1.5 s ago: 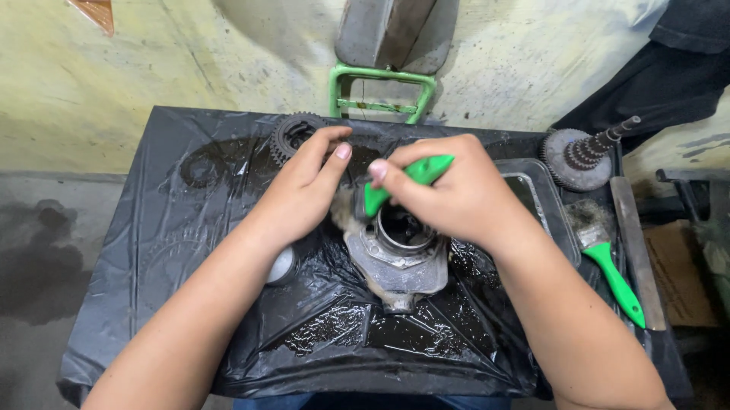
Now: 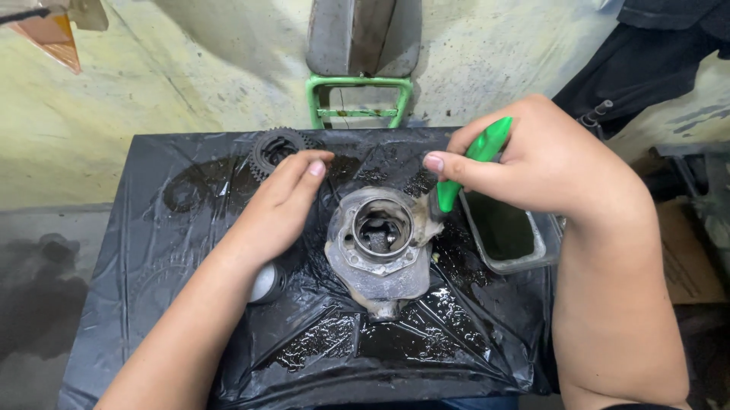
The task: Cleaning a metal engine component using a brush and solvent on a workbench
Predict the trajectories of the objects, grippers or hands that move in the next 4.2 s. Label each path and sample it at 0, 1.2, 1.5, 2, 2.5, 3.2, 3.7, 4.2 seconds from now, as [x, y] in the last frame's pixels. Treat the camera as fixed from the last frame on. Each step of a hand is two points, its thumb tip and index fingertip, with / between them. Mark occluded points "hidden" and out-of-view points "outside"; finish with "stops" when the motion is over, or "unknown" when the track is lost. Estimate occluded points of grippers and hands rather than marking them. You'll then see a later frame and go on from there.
green-handled paintbrush: [462, 177] [447, 150] [451, 164] [443, 174] [430, 166] [424, 150] [426, 147] [406, 151]
left hand: [319, 167]/[333, 158] [331, 184]/[338, 166] stops
right hand: [429, 166]/[451, 199] [413, 165]/[420, 179] [416, 181]/[441, 211] [410, 190]/[430, 210] [398, 170]/[438, 185] [395, 154]/[413, 181] [395, 146]/[399, 173] [382, 145]/[378, 164]

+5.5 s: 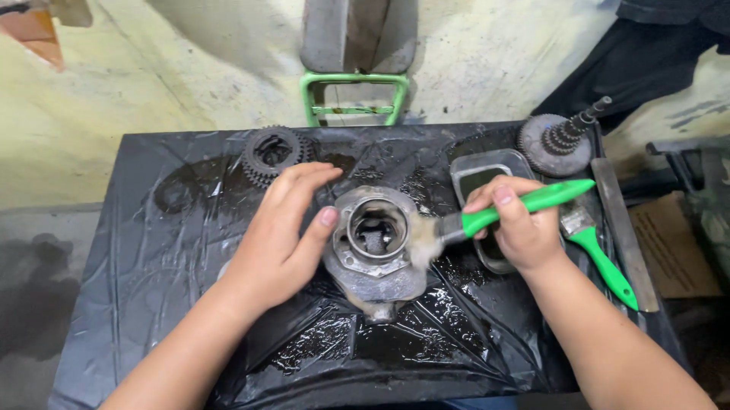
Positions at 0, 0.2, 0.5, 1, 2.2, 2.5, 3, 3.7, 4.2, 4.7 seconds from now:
green-handled paintbrush: [496, 213] [494, 205] [497, 216] [497, 212] [497, 221] [492, 210] [494, 229] stops
left hand: [330, 211]/[337, 174] [336, 217]/[343, 186] [343, 222]/[344, 184] [337, 215]/[347, 189] [334, 214]/[344, 181] [336, 216]/[345, 185] [336, 218]/[346, 187] [355, 251]/[354, 190] [361, 265]/[362, 198] [361, 262]/[362, 201]
right hand: [496, 190]/[473, 211] [496, 183]/[469, 198] [491, 193]/[471, 217] [490, 185]/[468, 209] [487, 193]/[465, 222] [486, 186]/[464, 204] [483, 204]/[470, 230] [484, 211]/[464, 239] [488, 207]/[468, 241] [490, 214]/[466, 237]

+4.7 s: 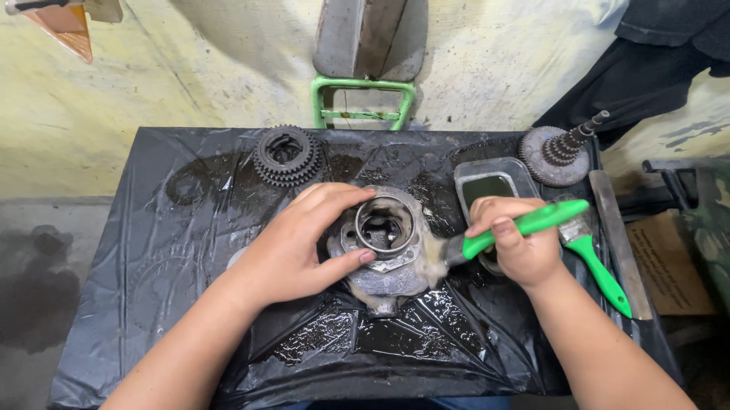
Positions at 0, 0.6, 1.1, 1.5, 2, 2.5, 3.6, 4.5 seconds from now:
green-handled paintbrush: [500, 233] [502, 218] [503, 218] [501, 222] [504, 234] [502, 227] [499, 224] [506, 205]
left hand: [370, 254]/[373, 196] [369, 251]/[372, 196] [369, 252]/[372, 196] [369, 252]/[372, 196] [369, 255]/[374, 200] [376, 257]/[378, 206] [424, 254]/[370, 217] [412, 275]/[371, 211]
right hand: [494, 214]/[469, 236] [508, 194]/[476, 220] [507, 198]/[477, 222] [502, 201]/[474, 226] [501, 211]/[477, 237] [502, 199]/[479, 227] [504, 203]/[477, 223] [525, 189]/[486, 197]

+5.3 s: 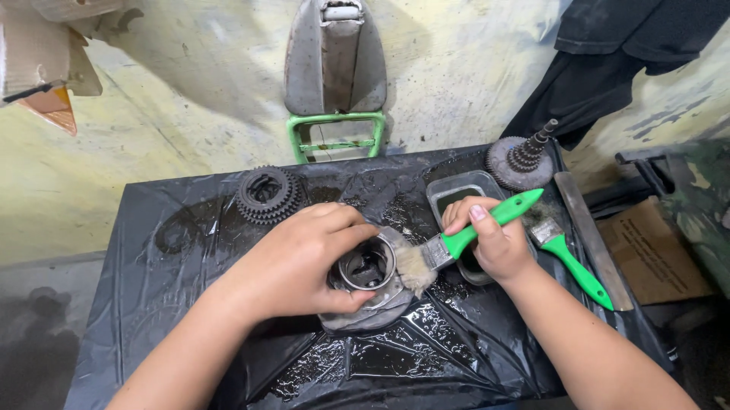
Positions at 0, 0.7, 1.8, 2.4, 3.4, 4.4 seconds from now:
green-handled paintbrush: [468, 235] [466, 249] [471, 250] [469, 231] [479, 225] [461, 222]
left hand: [373, 298]/[378, 232] [372, 301]/[376, 236] [343, 237]/[355, 219] [339, 223]/[348, 221] [327, 216]/[348, 223] [330, 216]/[353, 213]
right hand: [470, 208]/[452, 235] [463, 223]/[450, 253] [469, 230]/[448, 252] [474, 211]/[453, 226] [513, 207]/[477, 220] [466, 207]/[456, 218]

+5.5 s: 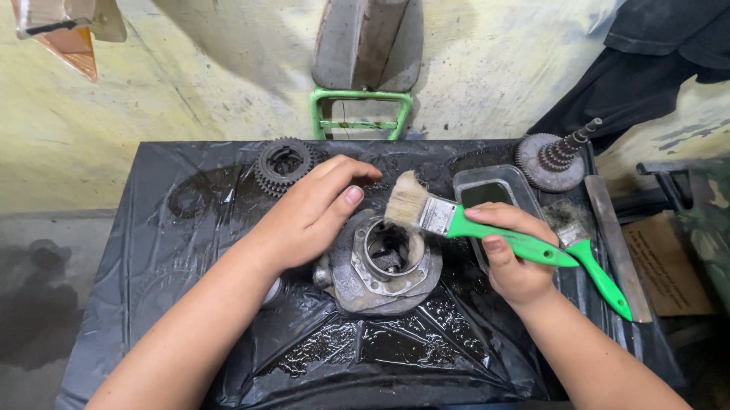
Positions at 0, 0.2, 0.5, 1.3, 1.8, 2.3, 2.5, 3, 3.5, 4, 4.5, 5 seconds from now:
green-handled paintbrush: [477, 225] [475, 235] [477, 243] [497, 213] [489, 216] [520, 224] [526, 199] [474, 228] [488, 214] [495, 217] stops
right hand: [491, 236]/[472, 220] [484, 243]/[469, 227] [485, 238]/[468, 235] [513, 200]/[492, 206] [501, 218]/[495, 210] [531, 204]/[510, 214] [547, 183]/[527, 192] [517, 218]/[475, 220] [522, 184]/[486, 201] [531, 196]/[495, 207] [518, 197]/[493, 214] [511, 199]/[490, 217]

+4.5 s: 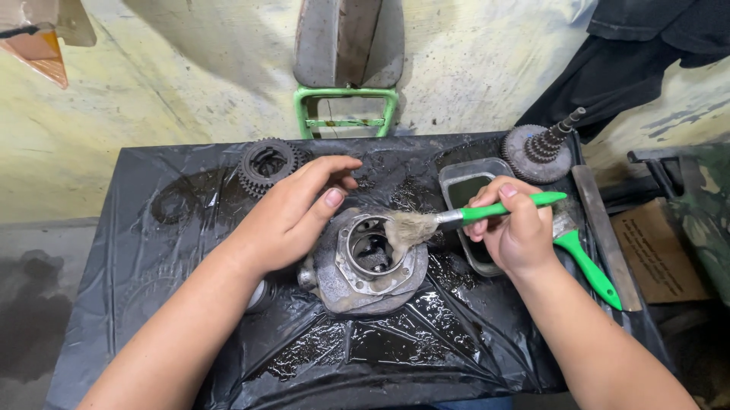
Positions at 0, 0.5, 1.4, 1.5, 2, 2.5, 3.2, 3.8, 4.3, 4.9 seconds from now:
green-handled paintbrush: [473, 213] [477, 214] [478, 218] [481, 225] [493, 214] [483, 211] [471, 202] [476, 222] [476, 214] [477, 214]
left hand: [337, 187]/[359, 163] [338, 189]/[360, 165] [340, 192]/[362, 167] [340, 192]/[362, 167] [342, 193]/[363, 173] [344, 194]/[363, 174] [345, 194]/[364, 176] stops
right hand: [502, 189]/[478, 207] [494, 192]/[475, 211] [497, 197]/[478, 215] [494, 197]/[476, 221] [506, 188]/[492, 210] [507, 187]/[490, 205] [485, 186]/[473, 196] [465, 212]/[460, 214] [460, 200]/[463, 214] [456, 199]/[451, 209]

